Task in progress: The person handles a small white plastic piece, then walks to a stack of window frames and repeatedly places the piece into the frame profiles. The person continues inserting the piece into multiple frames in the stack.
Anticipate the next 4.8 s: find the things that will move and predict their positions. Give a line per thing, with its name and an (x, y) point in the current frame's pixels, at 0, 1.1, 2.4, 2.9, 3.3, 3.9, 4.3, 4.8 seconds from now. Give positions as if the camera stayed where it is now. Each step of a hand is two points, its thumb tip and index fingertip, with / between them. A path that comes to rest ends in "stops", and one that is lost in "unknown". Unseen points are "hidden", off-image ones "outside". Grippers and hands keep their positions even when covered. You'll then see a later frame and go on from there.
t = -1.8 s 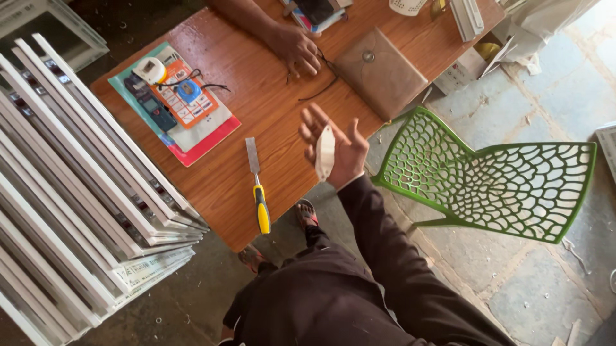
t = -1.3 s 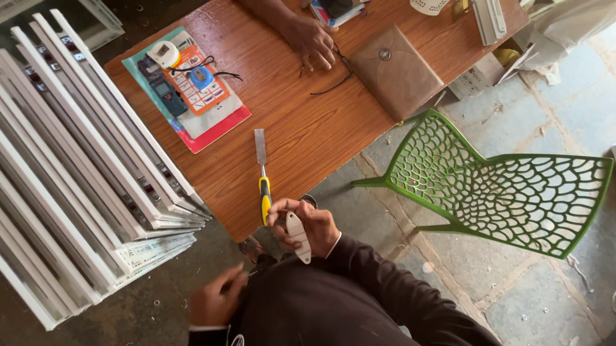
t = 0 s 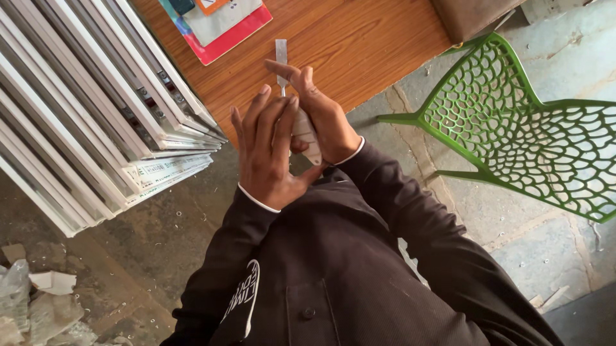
stack of small white plastic pieces: (304, 135) (307, 134) (304, 142) (307, 147) (306, 145) (297, 146) stops
left hand: (323, 159)/(291, 101) (333, 168)/(283, 96) (339, 182)/(285, 100) (339, 191)/(286, 106) (339, 187)/(280, 102) (330, 195)/(254, 106) (328, 181)/(260, 108) (328, 185)/(269, 107)
right hand: (314, 67)/(267, 65) (313, 80)/(283, 68) (319, 163)/(309, 139) (321, 169)/(308, 140) (320, 164)/(307, 139) (317, 160)/(303, 139) (313, 163)/(298, 138) (313, 164)/(302, 139)

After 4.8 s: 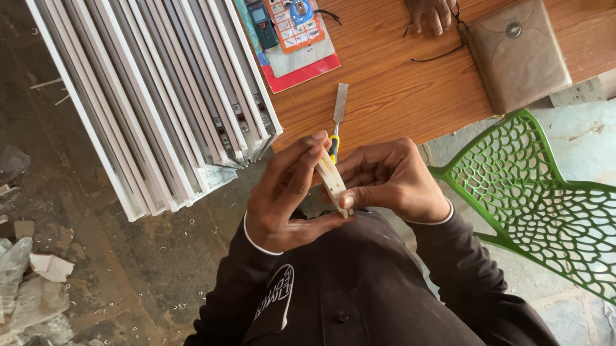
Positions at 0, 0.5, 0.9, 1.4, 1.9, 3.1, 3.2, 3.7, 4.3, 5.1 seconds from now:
stack of small white plastic pieces: (331, 180) (326, 172) (325, 170) (327, 175) (321, 188) (308, 168) (308, 170) (311, 168) (311, 158) (311, 160)
left hand: (353, 219)/(323, 145) (353, 202)/(313, 136) (348, 195)/(304, 137) (342, 203)/(302, 144) (311, 194)/(307, 169) (280, 170)/(282, 155) (279, 172)/(280, 157) (290, 177)/(287, 160) (294, 167)/(291, 150) (294, 170)/(290, 151)
right hand: (342, 199)/(333, 175) (338, 191)/(325, 167) (322, 195)/(327, 160) (326, 184)/(330, 164) (346, 179)/(330, 165) (321, 177)/(324, 167) (323, 176)/(325, 171) (329, 173)/(326, 162) (339, 159)/(331, 150) (341, 154)/(331, 137)

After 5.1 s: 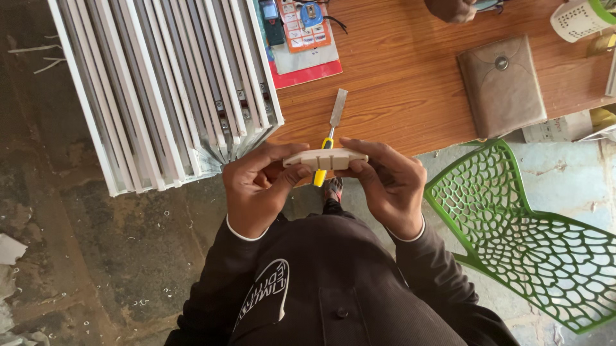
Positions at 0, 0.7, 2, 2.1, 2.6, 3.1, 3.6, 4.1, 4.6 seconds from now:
stack of small white plastic pieces: (325, 160) (325, 155) (303, 151) (304, 152) (304, 150) (301, 153) (296, 152) (306, 147) (310, 144)
left hand: (308, 168)/(306, 149) (303, 171)/(298, 142) (277, 153)/(272, 131) (275, 152)/(269, 129) (288, 166)/(273, 130) (288, 165)/(272, 130) (283, 162)/(259, 121) (283, 165)/(272, 133) (284, 167)/(270, 135)
right hand: (353, 158)/(346, 141) (358, 149)/(338, 135) (315, 167)/(315, 135) (316, 165)/(318, 137) (325, 154)/(321, 138) (319, 159)/(313, 142) (312, 169)/(311, 144) (322, 158)/(321, 133) (332, 155)/(332, 130)

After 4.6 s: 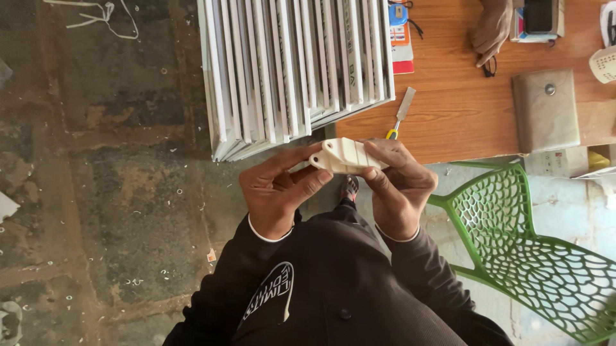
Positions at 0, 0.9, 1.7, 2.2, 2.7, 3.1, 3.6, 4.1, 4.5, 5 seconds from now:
stack of small white plastic pieces: (348, 157) (333, 167) (354, 160) (349, 155) (350, 162) (358, 160) (357, 155) (355, 156) stops
left hand: (322, 175)/(314, 144) (322, 171)/(312, 147) (333, 148)/(329, 141) (322, 147)/(320, 151) (324, 158)/(323, 151) (346, 168)/(341, 129) (347, 154)/(339, 124) (343, 154)/(336, 125) (339, 155)/(333, 127) (343, 155)/(337, 132)
right hand: (367, 170)/(369, 147) (350, 185)/(350, 168) (353, 175)/(372, 158) (349, 169)/(366, 162) (348, 178)/(368, 168) (364, 182)/(375, 169) (356, 181)/(373, 164) (360, 183)/(374, 159) (351, 181)/(367, 161) (346, 173)/(368, 145)

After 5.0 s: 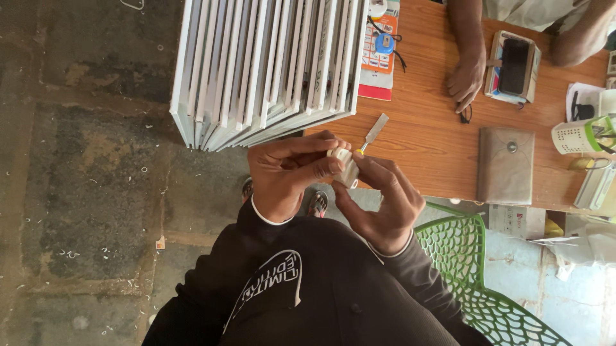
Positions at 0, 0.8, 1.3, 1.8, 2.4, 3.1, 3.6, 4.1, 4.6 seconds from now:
stack of small white plastic pieces: (344, 167) (341, 169) (345, 178) (342, 160) (347, 161) (346, 153) (343, 153) (334, 156) (330, 161)
left hand: (335, 163)/(332, 142) (332, 163)/(331, 137) (330, 180)/(338, 147) (340, 165)/(338, 124) (340, 176)/(340, 125) (336, 170)/(334, 119) (338, 171)/(333, 124) (331, 171)/(324, 128) (318, 170)/(311, 127)
right hand: (337, 182)/(359, 157) (340, 189)/(351, 159) (356, 203)/(346, 176) (350, 181)/(347, 159) (358, 179)/(356, 156) (356, 169)/(357, 148) (357, 169)/(357, 148) (349, 172)/(349, 152) (334, 179)/(342, 159)

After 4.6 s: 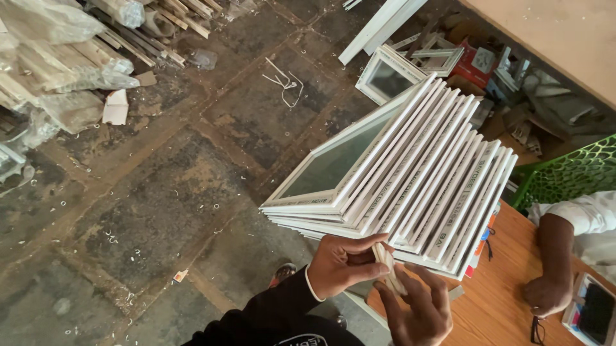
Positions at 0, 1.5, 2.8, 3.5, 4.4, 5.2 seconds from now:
stack of small white plastic pieces: (388, 268) (333, 331) (173, 174) (184, 92) outside outside
left hand: (379, 269)/(386, 235) outside/(317, 324) (151, 174)/(151, 168) (168, 84)/(167, 80) outside outside
right hand: (381, 285)/(397, 272) (347, 343)/(345, 328) (185, 191)/(184, 169) (197, 105)/(196, 92) outside outside

